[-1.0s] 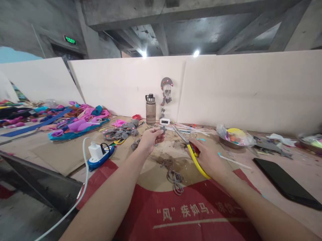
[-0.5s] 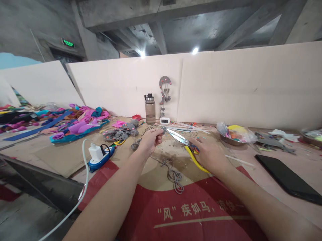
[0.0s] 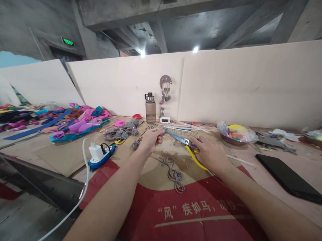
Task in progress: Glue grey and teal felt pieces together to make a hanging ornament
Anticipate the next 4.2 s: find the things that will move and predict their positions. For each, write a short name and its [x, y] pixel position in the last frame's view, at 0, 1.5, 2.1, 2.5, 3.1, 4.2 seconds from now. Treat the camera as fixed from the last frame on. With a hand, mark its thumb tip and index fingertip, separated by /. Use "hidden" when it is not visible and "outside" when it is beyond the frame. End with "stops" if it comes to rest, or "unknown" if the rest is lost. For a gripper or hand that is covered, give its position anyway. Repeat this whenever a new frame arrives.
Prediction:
small grey felt piece: [165, 131] [162, 134] [163, 134] [164, 132] [164, 132] [161, 135]
left hand: [167, 131]/[162, 133] [163, 134]/[159, 135] [163, 134]/[159, 135] [164, 132]/[161, 134] [165, 133]/[161, 135] [161, 135]/[156, 136]
right hand: [195, 147]/[190, 141] [195, 150]/[187, 144] [194, 151]/[186, 147] [195, 151]/[186, 142] stops

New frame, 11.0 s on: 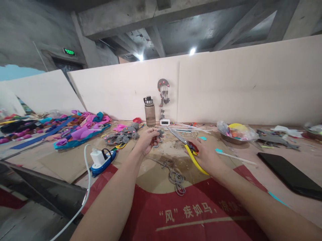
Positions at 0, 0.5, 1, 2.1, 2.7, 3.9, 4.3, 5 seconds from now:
yellow and red handled scissors: [187, 146] [186, 149] [185, 151] [185, 151] [184, 151] [184, 153] stops
right hand: [189, 151]/[185, 144] [184, 154]/[184, 155] [183, 159]/[184, 160] [183, 158]/[184, 161] [182, 157]/[181, 159] [182, 162]/[181, 163] [181, 163]/[181, 165] [182, 164]/[182, 165]

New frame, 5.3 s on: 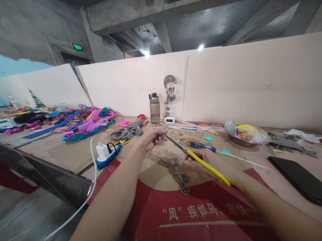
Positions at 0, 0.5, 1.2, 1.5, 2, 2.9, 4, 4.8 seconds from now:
yellow and red handled scissors: [190, 153] [190, 153] [188, 156] [192, 148] stops
small grey felt piece: [164, 135] [163, 135] [163, 133] [166, 127] [167, 125] [167, 127] stops
left hand: [167, 133]/[166, 133] [166, 133]/[165, 134] [166, 129]/[163, 130] [165, 128]/[162, 126] [167, 127]/[164, 125] [169, 130]/[163, 128] stops
right hand: [188, 164]/[188, 165] [188, 163]/[190, 164] [191, 158]/[185, 153] [190, 153]/[188, 147] [187, 156]/[186, 154] [193, 153]/[189, 147] [203, 149]/[195, 143] [189, 152]/[189, 149]

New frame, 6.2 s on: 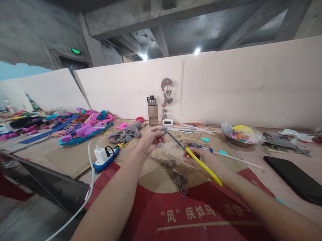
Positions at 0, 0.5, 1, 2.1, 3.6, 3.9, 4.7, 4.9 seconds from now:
yellow and red handled scissors: [188, 151] [188, 151] [188, 151] [193, 146] [200, 142] [201, 142] [205, 140] [201, 139]
small grey felt piece: [165, 130] [164, 130] [164, 130] [165, 131] [177, 140] [174, 138] [188, 146] [179, 139]
left hand: [165, 133]/[161, 131] [165, 133]/[161, 131] [165, 133]/[160, 131] [165, 134]/[161, 131] [181, 144]/[175, 141] [178, 141]/[172, 138] [192, 150]/[185, 146] [183, 141]/[177, 140]
right hand: [185, 158]/[187, 161] [183, 158]/[186, 161] [184, 158]/[184, 161] [186, 153]/[186, 153] [191, 145]/[192, 139] [191, 146]/[192, 137] [194, 142]/[195, 136] [193, 143]/[193, 138]

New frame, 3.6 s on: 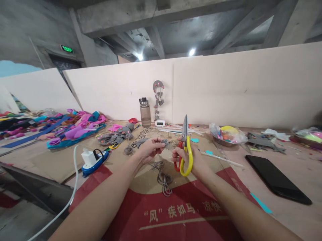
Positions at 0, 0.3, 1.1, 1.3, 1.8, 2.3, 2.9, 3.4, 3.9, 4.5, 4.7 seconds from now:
yellow and red handled scissors: [185, 144] [185, 144] [189, 142] [186, 141] [176, 150] [176, 152] [175, 152] [176, 151] [175, 153] [177, 148] [176, 151]
small grey felt piece: [164, 142] [162, 140] [174, 148] [165, 141] [153, 131] stops
left hand: [167, 146]/[163, 143] [165, 143]/[160, 140] [176, 152]/[171, 148] [169, 144]/[164, 142] [156, 133]/[152, 133] [155, 133]/[151, 132] [155, 133]/[151, 132] [155, 133]/[151, 132] [153, 133]/[150, 132] [154, 133]/[152, 132] [157, 135]/[156, 133]
right hand: [175, 147]/[179, 141] [175, 148]/[178, 139] [178, 144]/[180, 138] [178, 145]/[180, 140] [169, 154]/[172, 159] [168, 155]/[170, 159] [168, 156]/[170, 160] [167, 156]/[171, 160] [169, 156]/[172, 159] [171, 152]/[173, 153] [169, 154]/[172, 156]

